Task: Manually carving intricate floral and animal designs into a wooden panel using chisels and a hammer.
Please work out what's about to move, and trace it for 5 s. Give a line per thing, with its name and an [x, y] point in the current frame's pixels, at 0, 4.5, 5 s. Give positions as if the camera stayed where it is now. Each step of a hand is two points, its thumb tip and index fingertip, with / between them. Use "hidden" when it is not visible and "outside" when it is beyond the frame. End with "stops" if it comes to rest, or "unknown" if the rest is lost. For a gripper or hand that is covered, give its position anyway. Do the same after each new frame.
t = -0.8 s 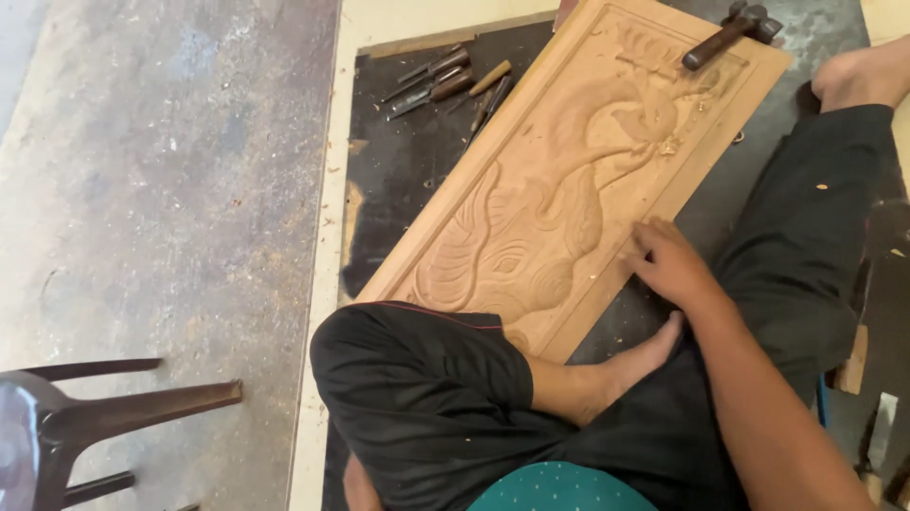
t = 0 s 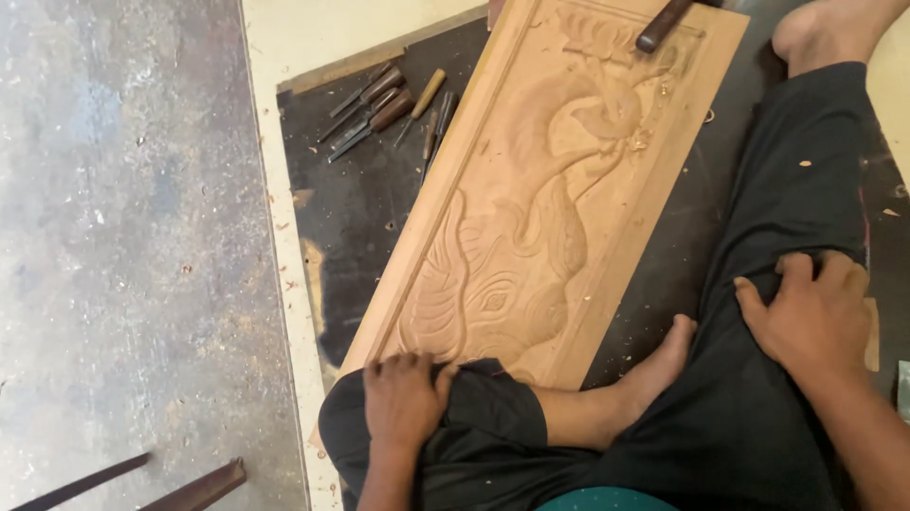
left hand: [451, 365]/[425, 353] [547, 336]/[541, 328] [587, 299]/[586, 286]

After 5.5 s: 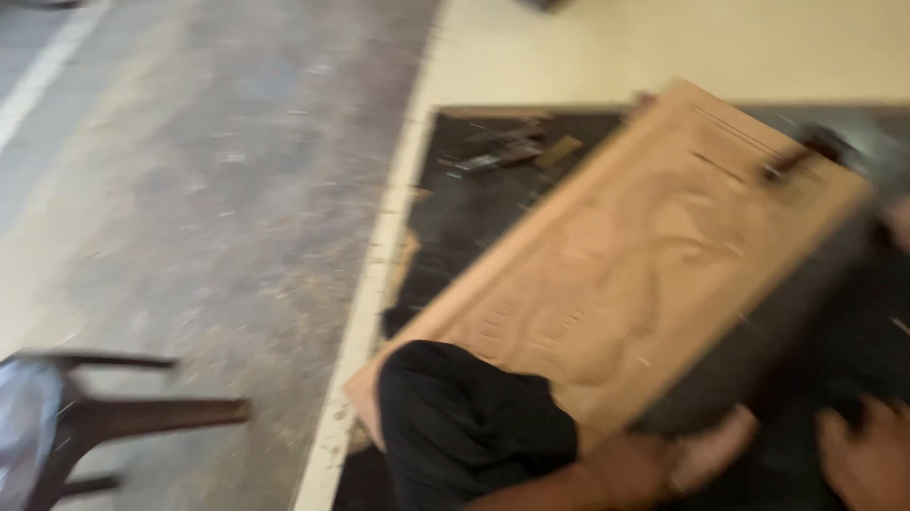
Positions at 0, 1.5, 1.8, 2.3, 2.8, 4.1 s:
blue pencil: hidden hidden outside outside outside [621, 367]
left hand: [669, 458]/[671, 420] [755, 457]/[759, 449] [714, 440]/[722, 421] [700, 434]/[715, 402] [548, 342]/[512, 316] [514, 345]/[477, 329]
right hand: [825, 417]/[869, 412] [819, 424]/[861, 407] [801, 403]/[833, 395] outside outside [593, 381]/[587, 372]

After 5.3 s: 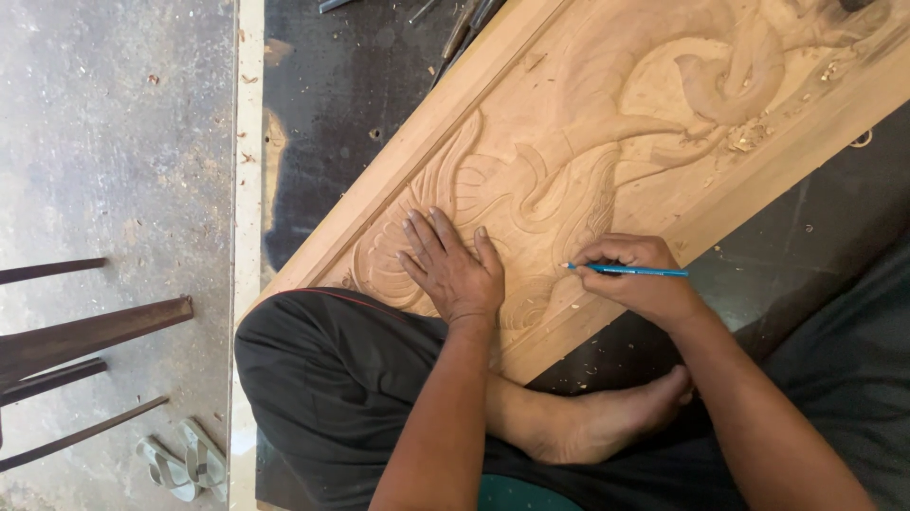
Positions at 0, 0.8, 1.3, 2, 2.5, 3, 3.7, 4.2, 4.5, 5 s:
blue pencil: [628, 270] [629, 268] [633, 267] [638, 261] [710, 317] outside outside outside outside outside
left hand: [482, 232]/[430, 210] [483, 235]/[433, 214] [484, 236]/[434, 214] [486, 236]/[435, 216] [491, 237]/[439, 213] [500, 236]/[447, 215] [487, 432]/[463, 393] [553, 446]/[567, 393] [564, 446]/[575, 388] [580, 437]/[591, 389]
right hand: [581, 271]/[577, 263] [583, 264]/[580, 254] [586, 259]/[586, 251] [593, 249]/[591, 237] [668, 272]/[661, 260] [789, 468]/[830, 463] outside outside outside outside

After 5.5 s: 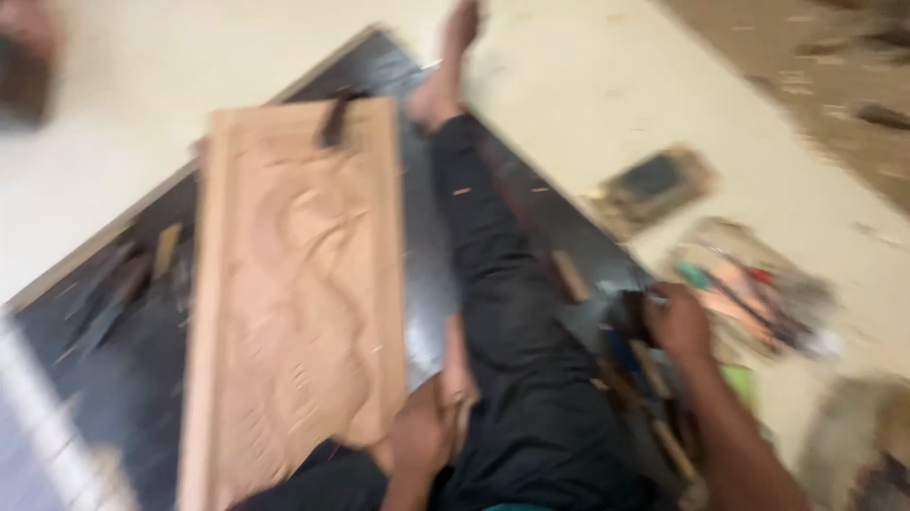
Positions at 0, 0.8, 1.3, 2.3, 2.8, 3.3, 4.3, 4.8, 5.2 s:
left hand: [460, 392]/[442, 372] [468, 376]/[464, 371] [480, 382]/[474, 375] [360, 351]/[362, 339] [313, 297]/[323, 290] [289, 280]/[294, 270] [271, 266]/[272, 257] [292, 272]/[292, 264] [346, 306]/[340, 293]
right hand: [651, 299]/[658, 288] [476, 222]/[511, 187] [425, 138]/[462, 71] [555, 330]/[559, 297] unknown

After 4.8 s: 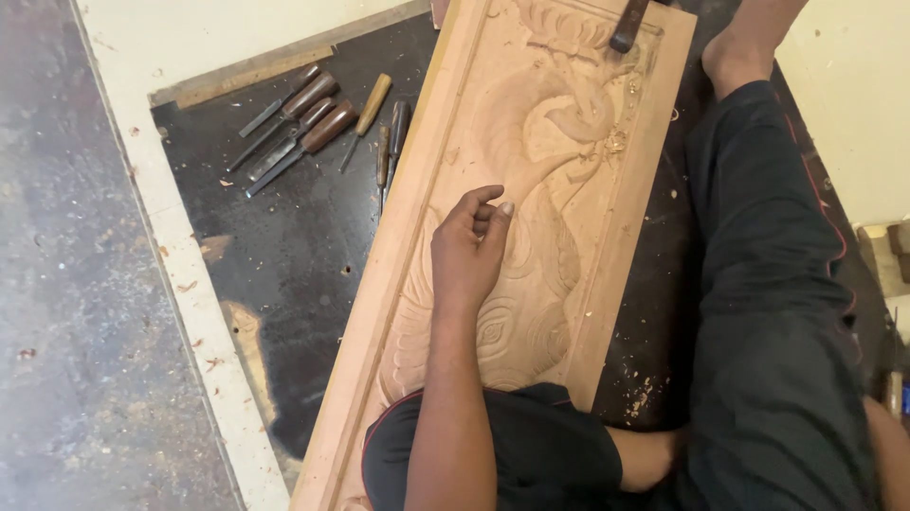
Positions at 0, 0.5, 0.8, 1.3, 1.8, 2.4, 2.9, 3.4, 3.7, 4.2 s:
left hand: [509, 206]/[500, 191] [538, 263]/[527, 242] [559, 333]/[546, 292] [548, 333]/[525, 283] [540, 316]/[516, 277] [519, 324]/[502, 286] [536, 316]/[516, 278] [542, 317]/[528, 276] [540, 333]/[529, 293] [540, 347]/[541, 331]

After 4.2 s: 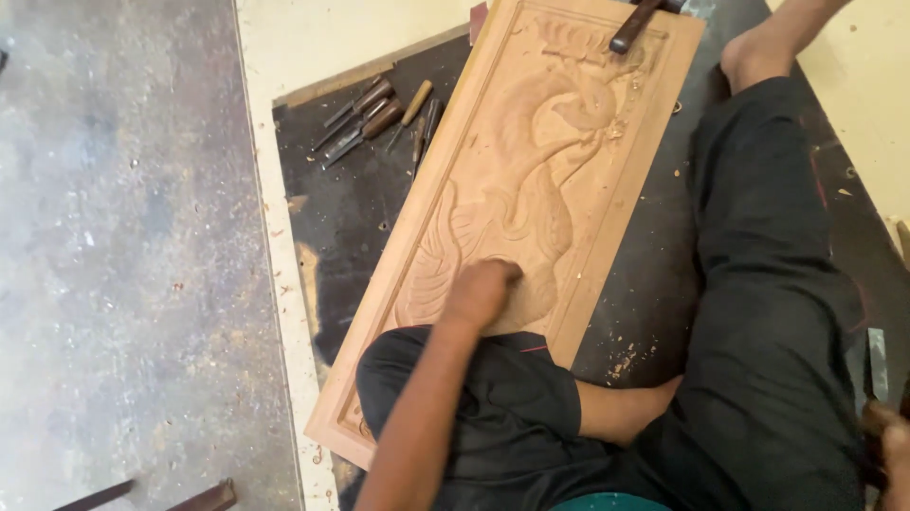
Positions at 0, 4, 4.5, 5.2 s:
blue pencil: [869, 377] [869, 377] [869, 377] [844, 389]
left hand: [511, 284]/[517, 274] [529, 276]/[525, 256] [480, 275]/[480, 260] [562, 402]/[559, 381]

